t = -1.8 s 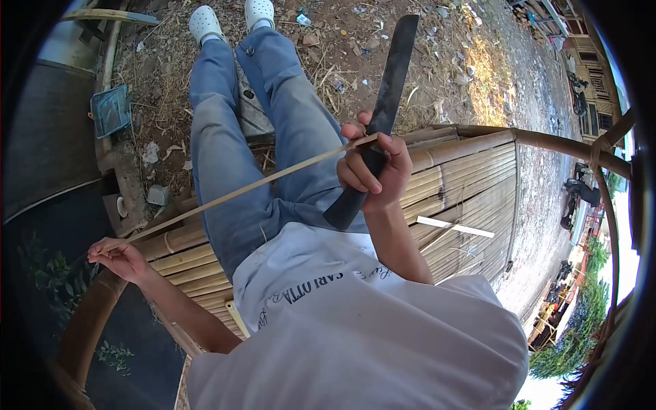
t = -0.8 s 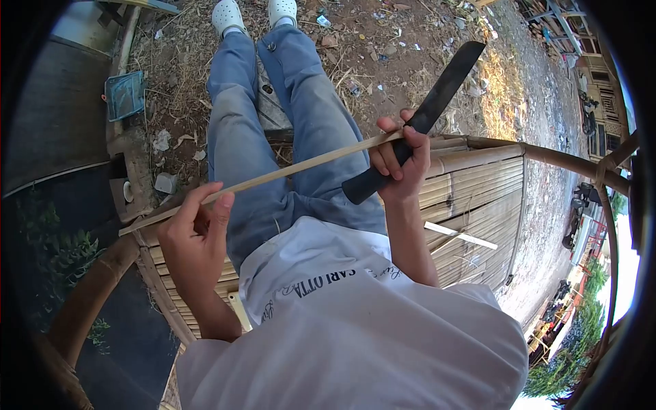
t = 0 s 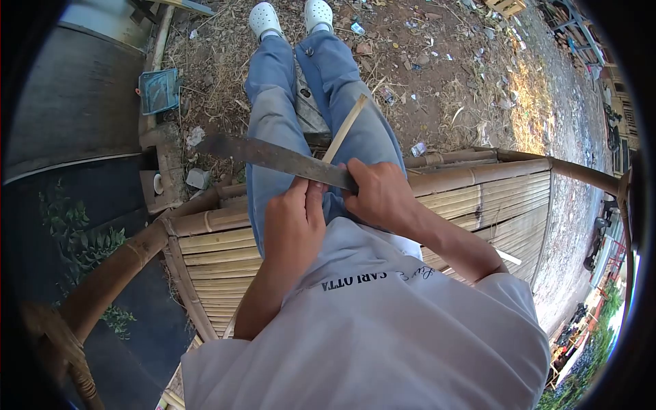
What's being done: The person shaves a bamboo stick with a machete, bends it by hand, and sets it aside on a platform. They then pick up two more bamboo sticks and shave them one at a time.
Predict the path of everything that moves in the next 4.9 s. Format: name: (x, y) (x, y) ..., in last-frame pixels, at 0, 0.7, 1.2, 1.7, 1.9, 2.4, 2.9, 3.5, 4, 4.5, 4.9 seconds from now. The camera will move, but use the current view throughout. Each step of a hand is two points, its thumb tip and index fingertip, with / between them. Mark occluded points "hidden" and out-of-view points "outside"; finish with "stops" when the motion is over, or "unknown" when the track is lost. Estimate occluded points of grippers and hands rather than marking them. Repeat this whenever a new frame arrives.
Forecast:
black-handled machete: (285, 161) (283, 168) (314, 116) (400, 91) (381, 138) (358, 117) (388, 120) (295, 142) (283, 174) (410, 87) (297, 153)
thin bamboo stick: (313, 184) (315, 199) (305, 206) (300, 212) (300, 203) (289, 189) (286, 174) (300, 187) (308, 196) (295, 223) (297, 201)
left hand: (318, 178)/(321, 182) (320, 191)/(323, 192) (313, 190)/(314, 195) (310, 201)/(311, 211) (305, 189)/(311, 197) (297, 171)/(305, 184) (289, 161)/(300, 178) (304, 173)/(312, 188) (310, 190)/(313, 200) (296, 218)/(301, 234) (302, 195)/(308, 203)
right hand: (346, 181)/(358, 173) (343, 193)/(352, 188) (359, 148)/(368, 147) (398, 102)/(403, 111) (373, 144)/(381, 151) (357, 165)/(345, 136) (376, 133)/(365, 133) (342, 181)/(349, 179) (344, 193)/(352, 186) (405, 92)/(412, 103) (346, 186)/(354, 189)

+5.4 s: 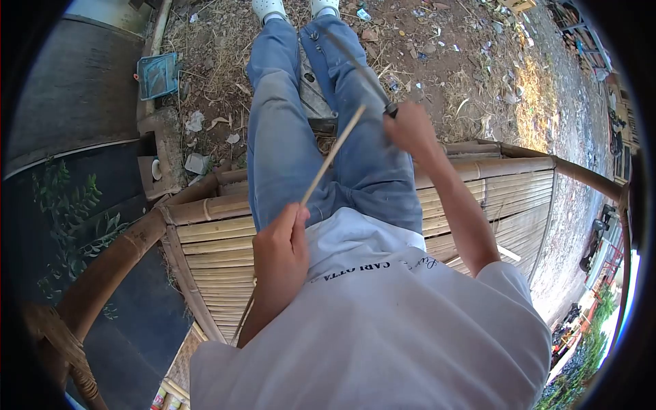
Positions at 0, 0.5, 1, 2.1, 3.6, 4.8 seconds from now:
black-handled machete: (366, 76) (290, 159) (414, 95) (401, 81) (485, 117) (471, 122)
thin bamboo stick: (300, 210) (307, 187) (314, 223) (298, 200) (312, 135) (309, 112)
left hand: (303, 208)/(304, 211) (305, 178)/(312, 206) (312, 215)/(314, 242) (301, 185)/(305, 213) (179, 179)/(177, 170) (178, 169)/(173, 163)
right hand: (387, 113)/(395, 118) (352, 183)/(363, 181) (403, 105)/(411, 117) (388, 110)/(391, 133) (457, 121)/(456, 115) (444, 120)/(441, 117)

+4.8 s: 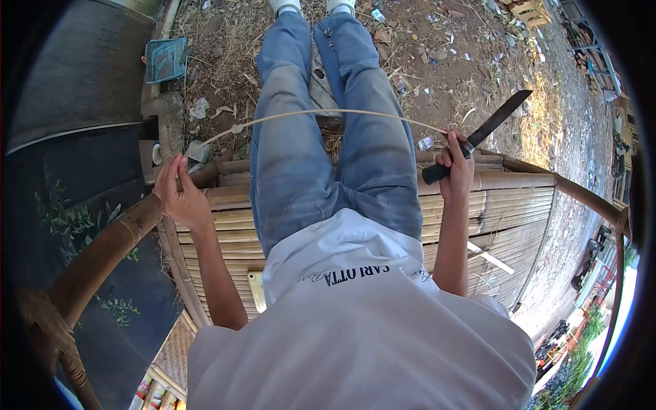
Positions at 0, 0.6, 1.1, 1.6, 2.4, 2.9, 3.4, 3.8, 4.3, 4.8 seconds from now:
black-handled machete: (480, 135) (478, 139) (473, 137) (512, 172) (502, 325) (501, 317) (458, 314) (444, 316) (447, 311) (453, 302)
thin bamboo stick: (320, 111) (324, 131) (320, 91) (387, 136) (480, 286) (454, 319) (439, 301) (439, 301) (441, 295) (444, 294)
thin bamboo stick: hidden hidden hidden hidden (443, 316) (443, 316) (457, 315) (451, 310) (454, 304) (458, 302)
left hand: (180, 159)/(176, 152) (216, 150)/(214, 144) (211, 140)/(208, 140) (243, 134)/(239, 128) (450, 251)/(444, 241) (435, 198)/(429, 193) (434, 190)/(426, 186) stops
right hand: (453, 131)/(450, 127) (447, 137)/(448, 135) (436, 133)/(436, 135) (492, 164)/(491, 162) (502, 313)/(500, 312) (502, 307)/(496, 306) (456, 306)/(454, 308) (443, 306)/(439, 309) (440, 302)/(438, 303) (445, 292)/(441, 299)

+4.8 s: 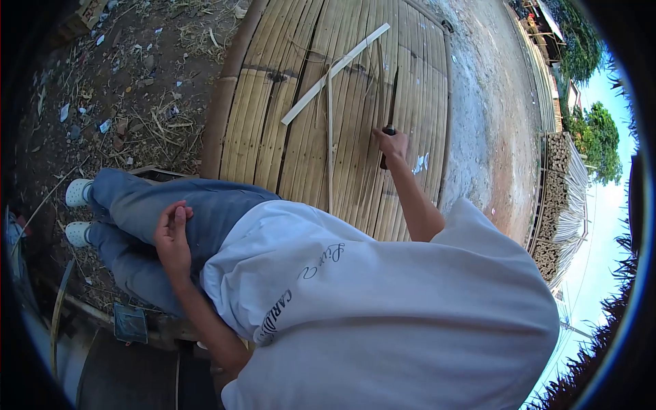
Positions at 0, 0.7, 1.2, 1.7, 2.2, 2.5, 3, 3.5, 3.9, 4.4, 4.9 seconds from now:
black-handled machete: (391, 120) (54, 220) (65, 181) (67, 296) (75, 289) (78, 288) (76, 288) (75, 283) (79, 281) (78, 275) (67, 260)
thin bamboo stick: (377, 128) (67, 268) (138, 369) (90, 355) (87, 341) (86, 342) (84, 345) (84, 346) (88, 338) (95, 334) (84, 319)
thin bamboo stick: (381, 125) (58, 303) (67, 255) (75, 353) (82, 350) (84, 350) (81, 355) (81, 353) (85, 352) (93, 340) (83, 316)
left hand: (179, 206)/(183, 200) (81, 265)/(81, 250) (126, 366)/(120, 359) (103, 341)/(95, 325) (101, 321)/(97, 302) (104, 321)/(97, 302) (99, 319)/(94, 299) (100, 315)/(92, 299) (104, 308)/(100, 297) (91, 300)/(89, 291) (74, 288)/(71, 279)
right hand: (372, 128)/(381, 133) (103, 265)/(105, 243) (83, 214)/(90, 203) (100, 318)/(103, 306) (105, 311)/(109, 302) (107, 310)/(112, 302) (107, 312)/(111, 304) (102, 308)/(106, 300) (109, 308)/(108, 298) (98, 301)/(98, 286) (79, 287)/(80, 272)

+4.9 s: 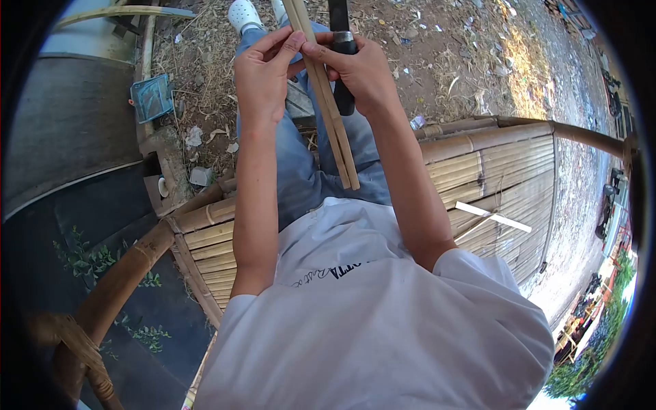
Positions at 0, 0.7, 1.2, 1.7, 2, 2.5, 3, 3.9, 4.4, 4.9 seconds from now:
black-handled machete: (340, 26) (496, 273) (475, 276) (473, 239) (477, 232) (541, 54) outside (257, 138) (306, 72) (333, 27)
thin bamboo stick: (310, 61) (492, 265) (475, 271) (492, 262) (492, 262) hidden hidden hidden hidden hidden
thin bamboo stick: (319, 61) (494, 267) (477, 272) (495, 264) (495, 264) hidden hidden hidden hidden hidden
thicker bamboo stick: hidden (452, 240) (452, 240) (457, 236) (471, 224) (495, 66) (366, 12) (312, 103) (303, 135) (291, 143)
left hand: (295, 31)/(296, 25) (324, 85)/(329, 85) (329, 87)/(332, 85) (308, 93)/(313, 90) (301, 97)/(308, 95) (377, 101)/(361, 67) (286, 97)/(303, 105) (282, 158)/(282, 155) (279, 175)/(277, 179) (277, 167)/(276, 171)
right hand: (307, 41)/(313, 41) (486, 261)/(486, 264) (471, 267)/(469, 273) (460, 235)/(458, 240) (463, 227)/(464, 231) (513, 40)/(514, 50) outside (319, 163)/(329, 154) (367, 98)/(374, 94) (379, 49)/(385, 47)

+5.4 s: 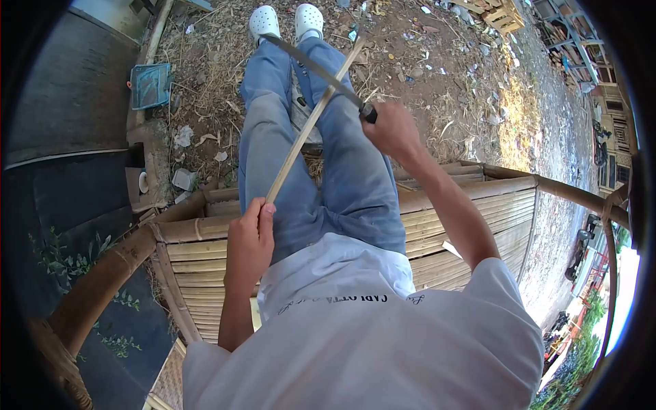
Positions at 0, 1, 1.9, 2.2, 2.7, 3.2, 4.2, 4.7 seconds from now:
black-handled machete: (323, 74) (302, 148) (387, 126) (286, 152) (357, 76) (302, 139) (377, 129) (263, 207)
thicker bamboo stick: (292, 156) (321, 175) (311, 155) (319, 157) (321, 179) (322, 172) (310, 189) (322, 176)
left hand: (270, 202)/(269, 207) (284, 232)/(282, 240) (271, 225)/(274, 233) (292, 208)/(293, 212) (300, 231)/(295, 237) (294, 227)/(293, 236) (289, 236)/(290, 242) (293, 228)/(289, 220)
right hand: (364, 119)/(372, 120) (360, 176)/(367, 169) (383, 136)/(389, 144) (341, 187)/(350, 186) (390, 121)/(398, 124) (359, 177)/(369, 176) (381, 154)/(387, 159) (338, 215)/(345, 206)

